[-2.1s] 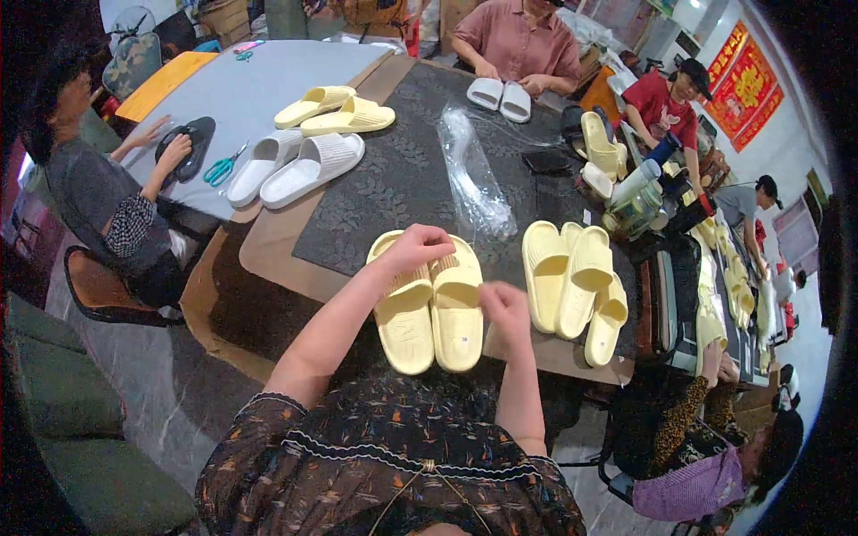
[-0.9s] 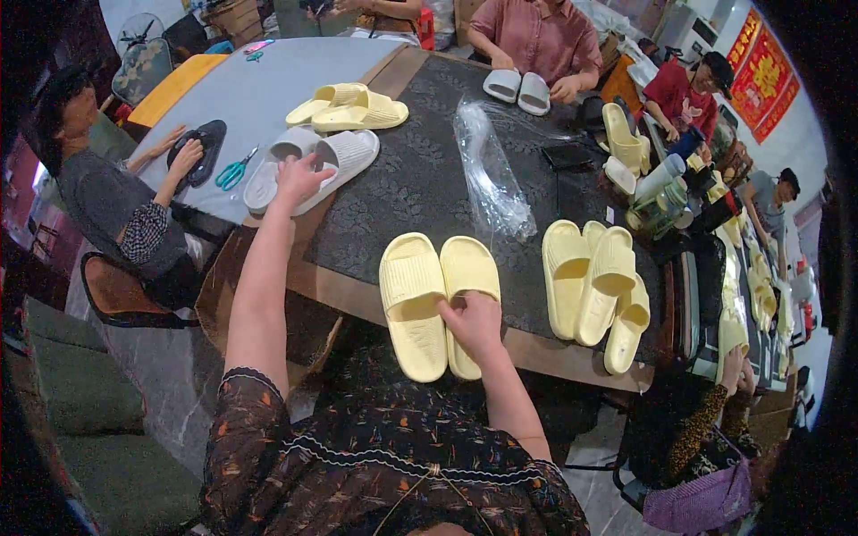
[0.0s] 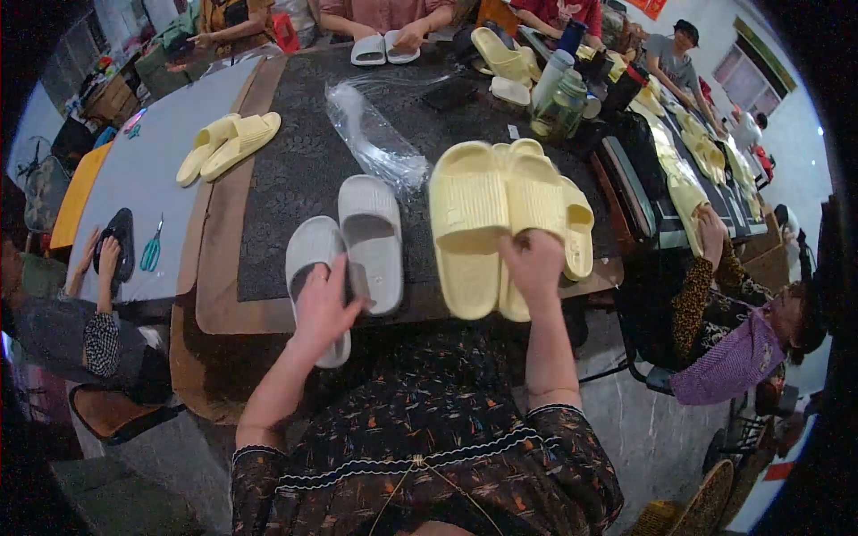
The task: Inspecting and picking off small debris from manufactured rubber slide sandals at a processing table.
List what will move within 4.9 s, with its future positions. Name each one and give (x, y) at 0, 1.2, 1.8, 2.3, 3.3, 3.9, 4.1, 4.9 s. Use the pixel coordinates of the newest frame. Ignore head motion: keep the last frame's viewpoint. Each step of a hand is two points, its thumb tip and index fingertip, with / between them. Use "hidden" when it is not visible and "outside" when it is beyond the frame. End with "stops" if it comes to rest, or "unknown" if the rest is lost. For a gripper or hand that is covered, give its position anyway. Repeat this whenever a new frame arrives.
pair of yellow slide sandals: (499, 228) (582, 213) stops
light grey slide sandal: (318, 288) (342, 294) stops
light grey slide sandal with size sticker: (371, 244) (393, 252) (401, 276) stops
left hand: (362, 300)/(340, 256) (353, 223)/(346, 205) (354, 194)/(356, 194) (370, 203)/(369, 200) stops
right hand: (502, 236)/(517, 242) (400, 251)/(393, 219) (389, 225)/(399, 215) (382, 206)/(382, 206) (386, 205)/(387, 205) stops

